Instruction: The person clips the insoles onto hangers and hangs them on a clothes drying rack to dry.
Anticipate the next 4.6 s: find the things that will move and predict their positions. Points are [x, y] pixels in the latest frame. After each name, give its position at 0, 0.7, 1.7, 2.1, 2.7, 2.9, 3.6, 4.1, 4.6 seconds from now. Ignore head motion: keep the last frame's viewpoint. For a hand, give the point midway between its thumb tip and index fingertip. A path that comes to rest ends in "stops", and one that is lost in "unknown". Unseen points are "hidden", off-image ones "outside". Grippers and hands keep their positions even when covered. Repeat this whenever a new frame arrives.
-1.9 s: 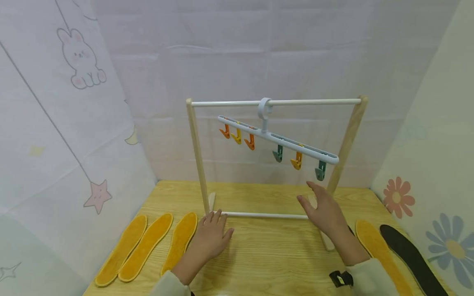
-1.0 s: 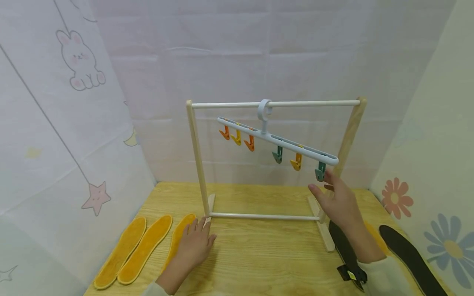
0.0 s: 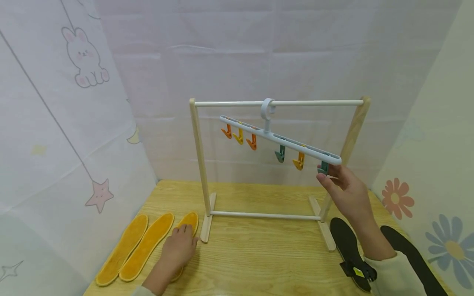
yellow fleece insole: [188, 225] [188, 233] [185, 241] [186, 242] [184, 240] [184, 240] [185, 241] [193, 240] [200, 238]
left hand: [197, 235] [188, 242] [187, 246] [185, 241] [182, 231] [183, 231] [188, 233] [191, 229] [198, 229]
right hand: [326, 170] [326, 170] [328, 166] [328, 162] [329, 159] stops

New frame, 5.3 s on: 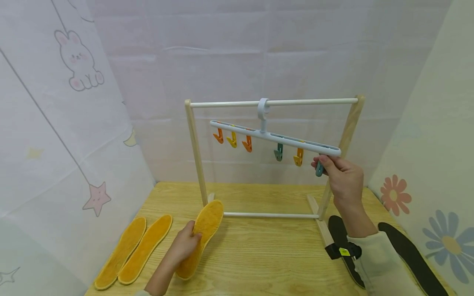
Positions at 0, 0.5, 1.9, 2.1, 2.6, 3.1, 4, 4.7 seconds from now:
yellow fleece insole: [202, 238] [206, 236] [217, 233] [218, 233] [222, 231] [227, 230] [235, 228] [241, 227]
left hand: [204, 232] [209, 230] [221, 226] [222, 226] [227, 227] [230, 226] [239, 224] [245, 224]

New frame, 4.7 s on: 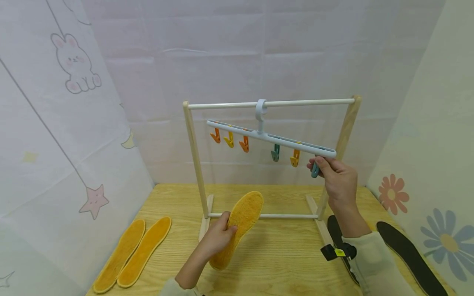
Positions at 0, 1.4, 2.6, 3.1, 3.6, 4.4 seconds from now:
yellow fleece insole: [238, 228] [250, 226] [260, 224] [265, 224] [270, 223] [276, 222]
left hand: [242, 225] [254, 222] [264, 221] [269, 221] [273, 220] [279, 219]

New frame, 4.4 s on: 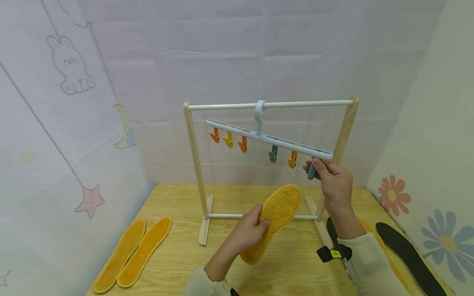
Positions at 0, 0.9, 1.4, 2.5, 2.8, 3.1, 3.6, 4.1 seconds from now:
yellow fleece insole: [273, 222] [277, 220] [281, 219] [285, 216] [287, 216] [287, 215] [289, 214] [290, 212]
left hand: [276, 219] [280, 216] [283, 216] [287, 213] [289, 213] [289, 212] [291, 210] [293, 209]

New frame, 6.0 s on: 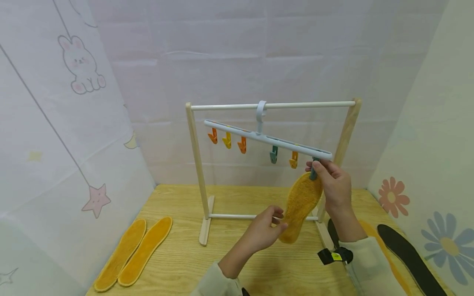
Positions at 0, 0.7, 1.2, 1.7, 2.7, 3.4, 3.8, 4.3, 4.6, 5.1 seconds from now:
yellow fleece insole: [300, 207] [305, 202] [309, 213] stops
yellow fleece insole: [146, 251] [146, 251] [146, 251] [146, 251] [146, 251] [146, 251] [146, 251] [146, 251] [163, 233] [160, 234]
left hand: [292, 220] [280, 222] [265, 224] [243, 226] [213, 228] [187, 230] [177, 229] [168, 232] [162, 235] [158, 239]
right hand: [318, 161] [319, 161] [324, 161] [333, 161] [298, 174] [290, 165] [290, 164] [296, 160] stops

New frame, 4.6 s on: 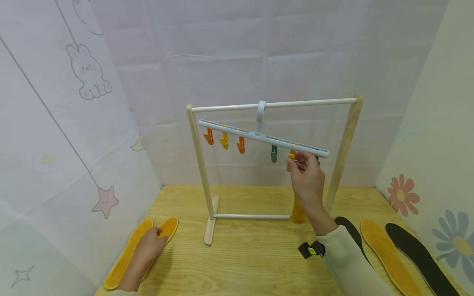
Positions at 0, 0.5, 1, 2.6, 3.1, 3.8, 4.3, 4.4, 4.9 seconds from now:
yellow fleece insole: [166, 232] [164, 234] [163, 235] hidden [160, 243] [160, 242] [162, 242] [163, 241] [167, 239]

